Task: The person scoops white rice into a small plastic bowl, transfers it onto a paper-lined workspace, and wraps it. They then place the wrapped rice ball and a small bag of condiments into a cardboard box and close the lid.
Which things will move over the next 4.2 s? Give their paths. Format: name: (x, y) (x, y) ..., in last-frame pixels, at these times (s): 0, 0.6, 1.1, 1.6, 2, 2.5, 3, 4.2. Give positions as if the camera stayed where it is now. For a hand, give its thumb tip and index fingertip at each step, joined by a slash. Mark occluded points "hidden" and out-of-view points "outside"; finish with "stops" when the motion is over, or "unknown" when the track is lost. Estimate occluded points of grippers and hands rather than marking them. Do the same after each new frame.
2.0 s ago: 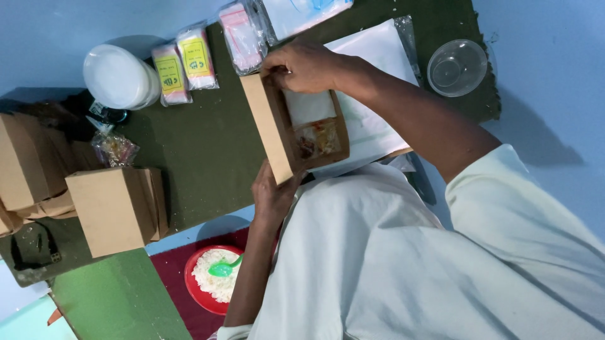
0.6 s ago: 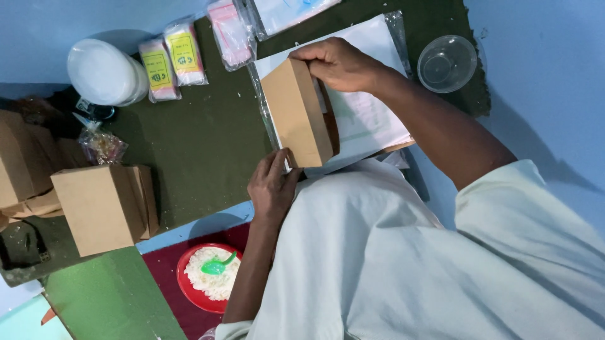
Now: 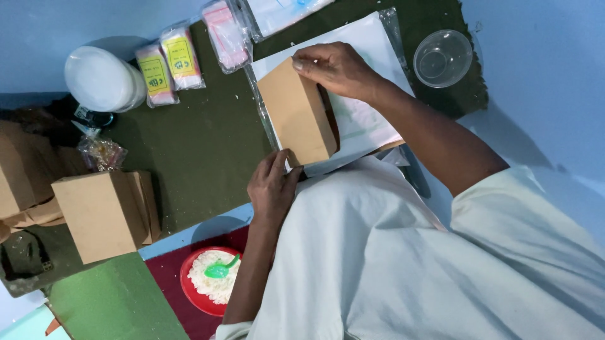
brown cardboard food box: (299, 111) (298, 115) (298, 116) (299, 116) (299, 116) (301, 116) (301, 116) (286, 120)
left hand: (297, 166)/(288, 152) (293, 167)/(289, 155) (285, 166)/(284, 154) (270, 153)/(260, 134) (280, 133)/(255, 111) (277, 106)/(254, 86) (273, 112)/(252, 97) (268, 127)/(248, 107)
right hand: (297, 65)/(292, 67) (304, 66)/(301, 58) (305, 67)/(304, 60) (308, 77)/(308, 67) (315, 80)/(313, 58) (312, 77)/(308, 54) (315, 86)/(313, 62) (310, 117)/(313, 85)

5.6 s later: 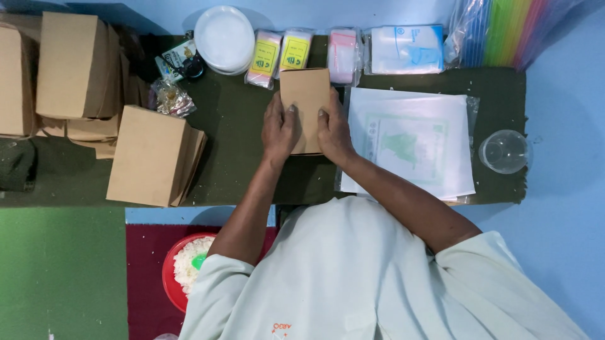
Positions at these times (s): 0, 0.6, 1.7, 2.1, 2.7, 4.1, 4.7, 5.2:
left hand: (294, 109)/(282, 90) (300, 130)/(279, 114) (292, 142)/(281, 126) (291, 142)/(280, 127) (277, 157)/(255, 143) (342, 183)/(337, 182) (345, 188)/(341, 186) (360, 187)/(340, 188)
right hand: (319, 109)/(330, 86) (323, 126)/(334, 100) (321, 144)/(331, 117) (323, 143)/(331, 117) (393, 166)/(402, 146) (386, 204)/(397, 170) (399, 194)/(407, 170) (400, 187)/(421, 162)

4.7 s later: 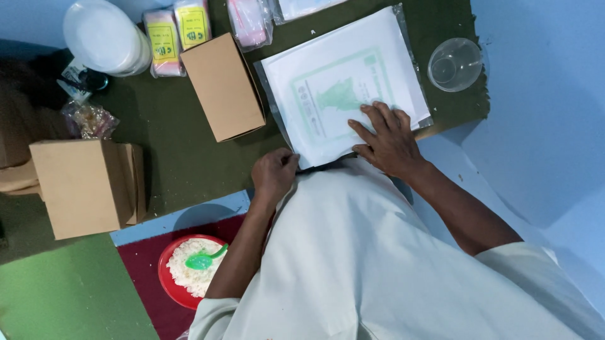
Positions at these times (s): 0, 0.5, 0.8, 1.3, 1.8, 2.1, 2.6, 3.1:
small clear plastic bowl: (455, 64) (455, 64) (455, 64) (455, 64) (454, 61) (454, 68) (436, 80) (365, 95)
left hand: (297, 157)/(294, 156) (308, 153)/(290, 159) (307, 148)/(289, 158) (304, 145)/(289, 156) (295, 140)/(285, 158) (292, 140)/(286, 153) (291, 140)/(285, 151) (291, 164)/(281, 155)
right hand: (349, 147)/(350, 120) (349, 141)/(362, 107) (381, 125)/(403, 102) (370, 143)/(375, 119) (466, 80)/(471, 84) (461, 81)/(456, 81) (455, 91)/(448, 90) (377, 109)/(374, 100)

